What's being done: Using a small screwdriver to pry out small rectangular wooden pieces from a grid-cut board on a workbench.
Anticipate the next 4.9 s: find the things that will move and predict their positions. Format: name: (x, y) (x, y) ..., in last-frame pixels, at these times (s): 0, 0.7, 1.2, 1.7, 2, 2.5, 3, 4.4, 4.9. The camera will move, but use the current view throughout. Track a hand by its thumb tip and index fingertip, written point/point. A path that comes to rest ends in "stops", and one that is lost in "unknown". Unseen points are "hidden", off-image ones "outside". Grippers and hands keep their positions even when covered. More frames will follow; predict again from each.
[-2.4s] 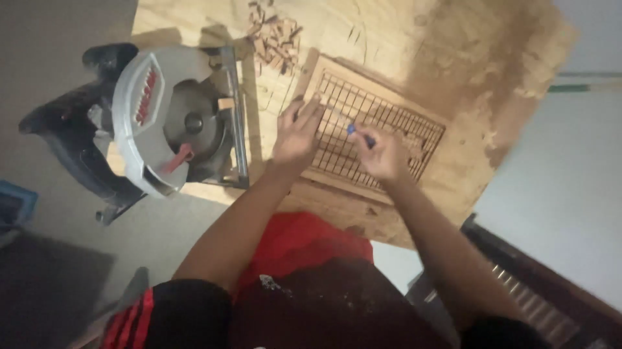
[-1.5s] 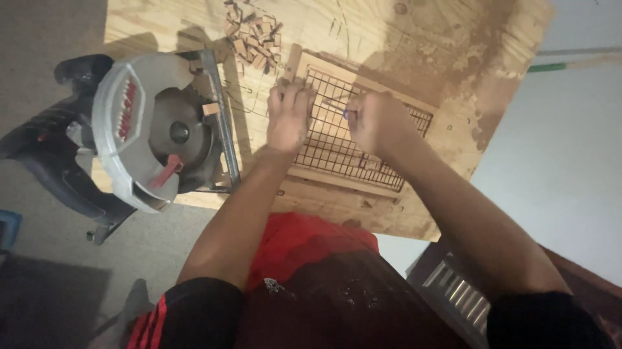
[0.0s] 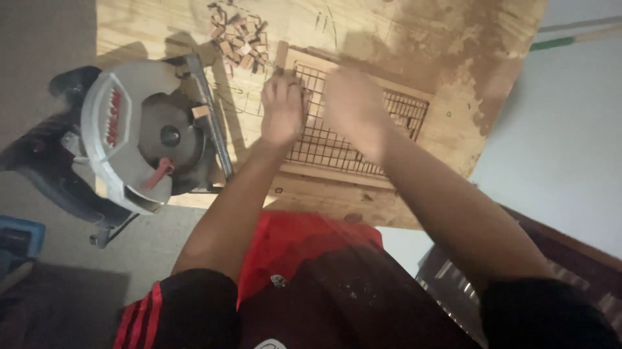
blue-handled screwdriver: hidden (360, 121) (363, 124) (365, 126) (376, 121) (363, 118) (365, 110) (373, 114) (375, 130)
left hand: (308, 95)/(300, 93) (328, 103)/(326, 88) (316, 97)/(323, 87) (335, 112)/(338, 94) (334, 110)/(334, 95) (332, 110)/(328, 99) (330, 99)/(325, 96) (344, 117)/(346, 99) (338, 109)/(342, 93)
right hand: (331, 100)/(332, 108) (363, 130)/(361, 127) (347, 94)/(340, 103) (370, 133)/(372, 129) (379, 130)/(375, 128) (366, 126)/(369, 133) (368, 114)/(368, 120) (372, 124)/(378, 120) (382, 137)/(383, 131)

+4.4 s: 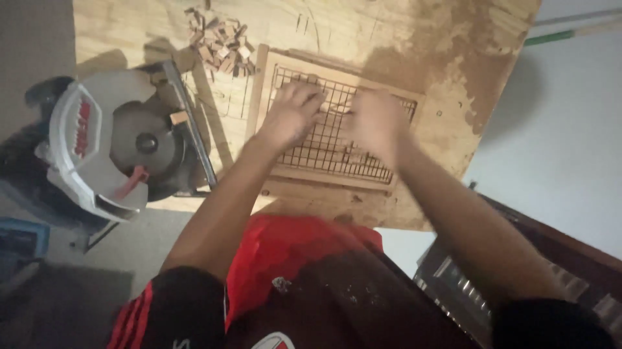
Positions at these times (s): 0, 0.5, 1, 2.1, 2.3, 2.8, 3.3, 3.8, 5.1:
blue-handled screwdriver: (347, 114) (357, 129) (359, 121) (345, 128) (348, 130) (365, 136) (365, 137) (366, 138) (377, 137)
small rectangular wooden piece: hidden hidden (320, 105) (286, 36) stops
left hand: (323, 118)/(324, 100) (317, 110)/(320, 94) (311, 98)/(308, 98) (273, 99)/(260, 93) (287, 87)/(285, 81) (314, 118)/(308, 119) (231, 53)/(220, 39) (338, 129)/(325, 116) (346, 115)/(340, 113)
right hand: (346, 125)/(353, 120) (364, 136)/(365, 130) (360, 129)/(361, 127) (355, 133)/(347, 130) (353, 136)/(345, 128) (367, 147)/(367, 139) (362, 95)/(348, 103) (368, 144)/(371, 139) (380, 145)/(380, 144)

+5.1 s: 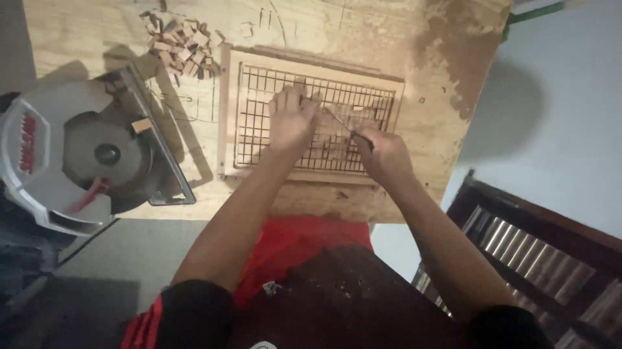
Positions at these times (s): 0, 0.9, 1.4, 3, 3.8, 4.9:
blue-handled screwdriver: (350, 131) (356, 137) (363, 135) (370, 113) (362, 104) (313, 119)
left hand: (319, 110)/(312, 108) (321, 117)/(319, 100) (319, 107)/(315, 99) (312, 112)/(312, 109) (313, 103)/(308, 103) (309, 134)/(304, 128)
right hand: (353, 138)/(354, 137) (356, 143)/(358, 143) (360, 144)/(359, 136) (378, 122)/(371, 120) (356, 125)/(376, 101) (327, 122)/(326, 115)

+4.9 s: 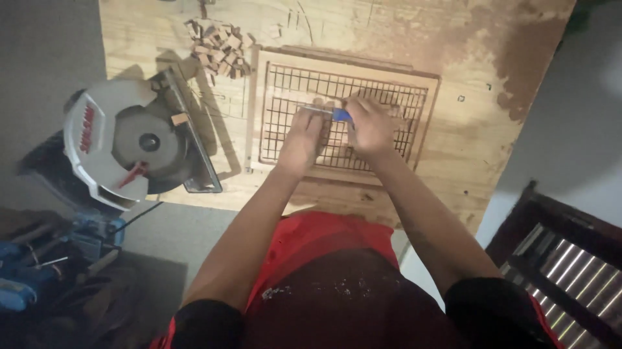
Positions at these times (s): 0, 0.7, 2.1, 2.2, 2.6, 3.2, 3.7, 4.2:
blue-handled screwdriver: (332, 113) (340, 97) (279, 92) (276, 86) (269, 83) (266, 85) (276, 91) (287, 96)
left hand: (327, 128)/(322, 122) (260, 66)/(254, 64) (264, 77)/(257, 76) (262, 78)/(256, 75) (265, 81)/(259, 76) (261, 79)/(260, 76) (250, 78)/(250, 75) (261, 79)/(259, 74)
right hand: (347, 117)/(345, 109) (344, 107)/(347, 103) (289, 104)/(289, 93) (283, 100)/(285, 92) (277, 98)/(287, 104) (276, 100)/(286, 107) (254, 87)/(252, 104) (289, 108)/(299, 123)

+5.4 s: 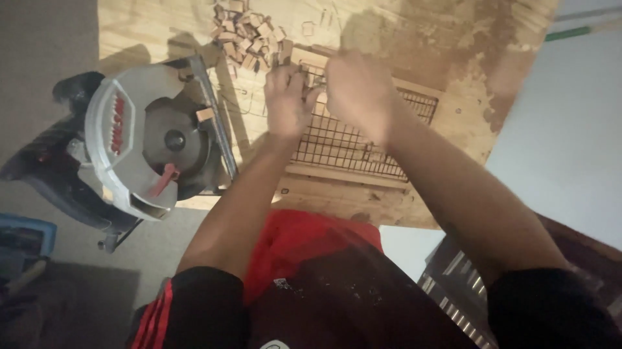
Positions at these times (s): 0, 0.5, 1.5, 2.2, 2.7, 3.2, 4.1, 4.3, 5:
blue-handled screwdriver: hidden (334, 95) hidden (346, 105) (362, 115) (367, 106) (361, 109) (366, 112) (361, 104)
left hand: (324, 87)/(306, 86) (317, 88)/(306, 78) (310, 84)/(307, 79) (318, 87)/(309, 73) (311, 76)/(305, 75) (252, 27)/(237, 8) (327, 99)/(323, 84) (331, 95)/(324, 79) (326, 92)/(326, 68)
right hand: (344, 87)/(342, 96) (349, 100)/(351, 116) (348, 105)/(342, 118) (347, 119)/(347, 112) (362, 125)/(361, 115) (373, 113)/(359, 109) (367, 121)/(368, 119) (370, 120)/(371, 115) (366, 109)/(372, 124)

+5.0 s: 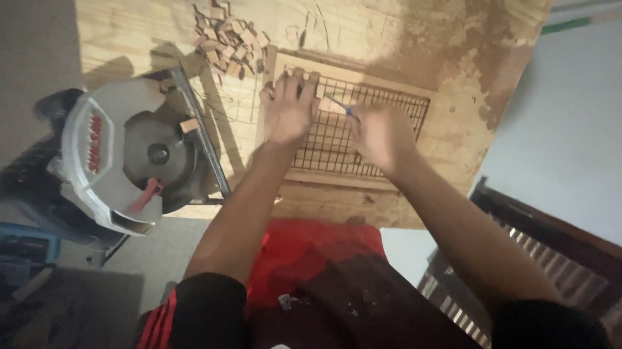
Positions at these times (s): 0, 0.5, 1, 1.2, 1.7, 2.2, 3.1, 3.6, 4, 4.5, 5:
blue-handled screwdriver: (347, 110) (368, 114) (362, 117) (369, 131) (354, 104) (365, 91) (362, 107) (361, 116) (364, 117) hidden hidden
left hand: (314, 98)/(313, 73) (296, 84)/(294, 83) (332, 106)/(336, 90) (328, 101)/(332, 93) (322, 86)/(318, 87) (303, 87)/(311, 69) (321, 104)/(332, 92) (316, 106)/(333, 94) (331, 105)/(334, 97) (312, 107)/(326, 97) (307, 107)/(324, 83)
right hand: (353, 115)/(360, 129) (369, 126)/(368, 117) (361, 130)/(367, 121) (368, 131)/(370, 122) (358, 119)/(360, 131) (372, 96)/(390, 117) (363, 94)/(361, 110) (364, 117)/(377, 131) (369, 124)/(371, 135) (377, 100)/(380, 117) (370, 93)/(369, 107)

